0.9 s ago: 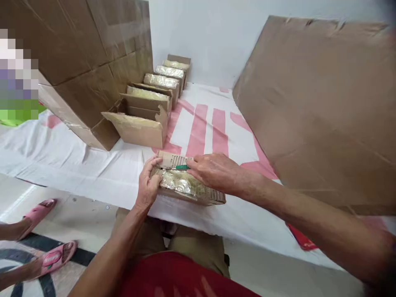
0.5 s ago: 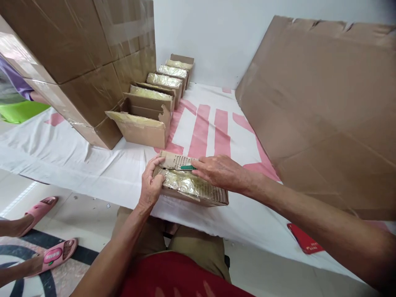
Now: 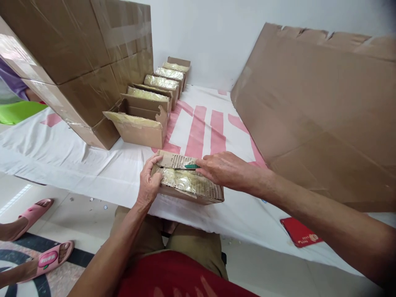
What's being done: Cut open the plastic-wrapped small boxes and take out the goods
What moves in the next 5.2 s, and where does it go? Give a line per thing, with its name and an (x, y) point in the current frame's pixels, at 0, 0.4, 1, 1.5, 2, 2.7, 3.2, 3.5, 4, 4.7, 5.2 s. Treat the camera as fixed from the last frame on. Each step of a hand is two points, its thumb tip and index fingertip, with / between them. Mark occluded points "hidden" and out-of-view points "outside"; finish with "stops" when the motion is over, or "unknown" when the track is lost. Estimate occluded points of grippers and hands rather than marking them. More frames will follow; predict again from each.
green utility knife: (192, 167) (187, 164) (196, 168) (222, 176) (202, 172) (237, 199) (240, 202) (242, 204) (246, 207) stops
left hand: (159, 174)/(162, 158) (159, 175)/(162, 157) (159, 175)/(161, 158) (159, 175)/(161, 159) (160, 175)/(162, 159) (164, 181)/(162, 168) (167, 180)/(164, 165) (169, 180)/(170, 155) (163, 188)/(164, 182) (157, 189)/(161, 186) (158, 192)/(162, 187)
right hand: (198, 169)/(203, 171) (192, 167)/(197, 169) (202, 171)/(204, 173) (227, 176)/(230, 181) (206, 173)/(207, 177) (238, 196)/(233, 191) (196, 178)/(195, 174) (186, 188)/(191, 178) (201, 205)/(198, 200) (201, 156)/(198, 160) (202, 151)/(199, 150)

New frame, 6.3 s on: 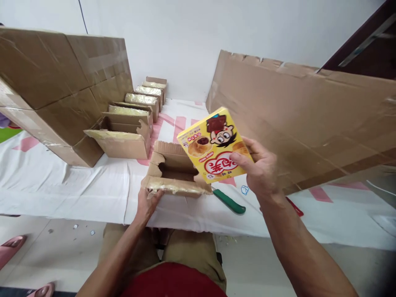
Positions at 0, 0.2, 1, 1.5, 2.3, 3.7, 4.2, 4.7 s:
small cardboard box with torn taped flaps: (176, 171) (181, 154) (186, 146) stops
yellow snack box: (215, 146) (245, 144) (166, 187) (161, 147) (137, 160) (117, 152) stops
small cardboard box with shiny taped top: hidden hidden hidden hidden (37, 170) (61, 165) (42, 178) (42, 178)
small white sticker: hidden hidden hidden hidden (141, 193) (150, 189) (205, 199) (249, 195)
left hand: (163, 187)/(157, 181) (173, 165)/(163, 160) (143, 190)/(136, 175) (135, 164)/(129, 145) (116, 173)/(112, 158) (91, 170)/(91, 166) unknown
right hand: (230, 152)/(232, 137) (262, 155)/(262, 138) (189, 173)/(184, 156) (188, 162)/(200, 137) (164, 176)/(172, 157) (149, 188)/(147, 191) (208, 196)/(201, 195) (254, 197)/(246, 192)

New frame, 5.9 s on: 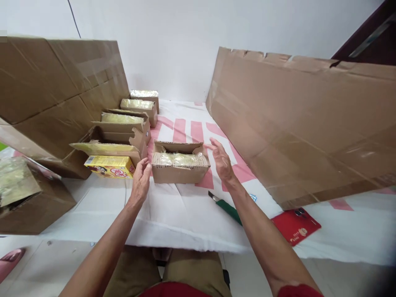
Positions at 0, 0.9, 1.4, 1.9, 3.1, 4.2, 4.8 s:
small cardboard box with torn taped flaps: (180, 163) (187, 185) (90, 188) (97, 185) (116, 155) (109, 158) (109, 158)
small cardboard box with shiny taped top: (31, 198) (31, 198) (31, 198) (31, 198) (31, 198) (62, 197) (171, 196)
left hand: (150, 164)/(148, 159) (153, 191)/(153, 181) (81, 204)/(64, 198) (118, 203)/(88, 196) (130, 171)/(109, 162) outside (132, 208)/(131, 203)
right hand: (213, 148)/(202, 146) (226, 184)/(210, 173) (122, 179)/(123, 172) (134, 185)/(136, 173) (142, 185)/(142, 178) (71, 203)/(77, 183) (201, 188)/(191, 186)

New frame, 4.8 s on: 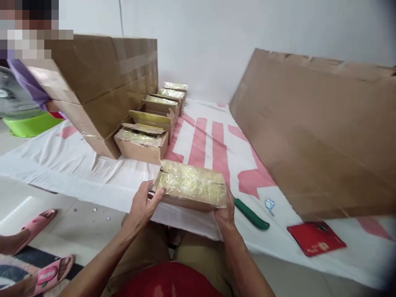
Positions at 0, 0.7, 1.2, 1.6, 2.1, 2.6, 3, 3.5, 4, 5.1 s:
green utility knife: (250, 214) (241, 205) (265, 193) (194, 175) (203, 177) (205, 178) (206, 179) (235, 184) (244, 189) (247, 207)
small cardboard box with shiny taped top: (191, 186) (197, 186) (196, 185) (193, 187) (194, 187) (195, 187) (194, 188) (196, 188) (196, 188) (198, 191)
left hand: (162, 187)/(158, 184) (175, 173)/(176, 166) (169, 181)/(175, 168) (169, 182)/(175, 167) (169, 183)/(174, 168) (169, 183)/(173, 169) (169, 183)/(172, 168) (170, 183)/(174, 169) (168, 182)/(170, 166) (164, 203)/(168, 203)
right hand: (224, 182)/(212, 180) (243, 210)/(238, 201) (258, 190)/(246, 179) (198, 179)/(198, 185) (216, 180)/(214, 185) unknown

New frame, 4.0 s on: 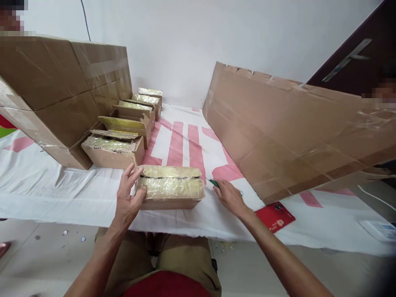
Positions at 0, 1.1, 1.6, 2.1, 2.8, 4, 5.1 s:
green utility knife: (215, 183) (218, 198) stops
small cardboard box with shiny taped top: (170, 186) (172, 190) (170, 188) (167, 186) (177, 154) stops
red and clear rice cracker bag: hidden (171, 182) (166, 181) (217, 134) (222, 186) (155, 202) (154, 230)
left hand: (142, 185)/(143, 168) (138, 206)/(142, 205) (136, 203)/(142, 198) (136, 201)/(141, 191) (159, 183)/(155, 171) (119, 214)/(124, 191) (121, 249)/(120, 202)
right hand: (216, 186)/(214, 183) (194, 162)/(193, 160) (182, 169)/(182, 176) (241, 149)/(237, 153) (258, 191)/(252, 192) (185, 206)/(188, 182) (192, 262)/(183, 212)

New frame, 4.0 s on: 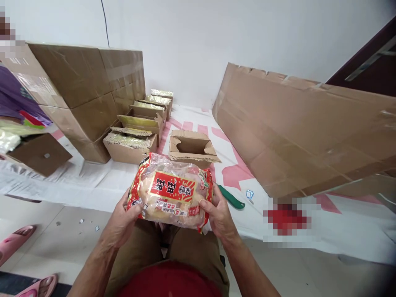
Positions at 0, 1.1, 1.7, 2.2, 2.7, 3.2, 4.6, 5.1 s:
red and clear rice cracker bag: (171, 193) (176, 223) (341, 213) (292, 214) (208, 235) (166, 186) (126, 160) (130, 160)
left hand: (142, 200)/(143, 182) (149, 225)/(143, 189) (79, 255)/(84, 208) (124, 247)/(118, 204) (156, 253)/(149, 193) (134, 191)/(131, 176) (129, 174)/(110, 164) (155, 183)/(148, 169)
right hand: (200, 197)/(201, 177) (212, 239)/(200, 200) (353, 267)/(321, 207) (310, 249)/(293, 206) (239, 249)/(225, 204) (178, 194)/(180, 183) (148, 176)/(151, 167) (214, 161)/(216, 152)

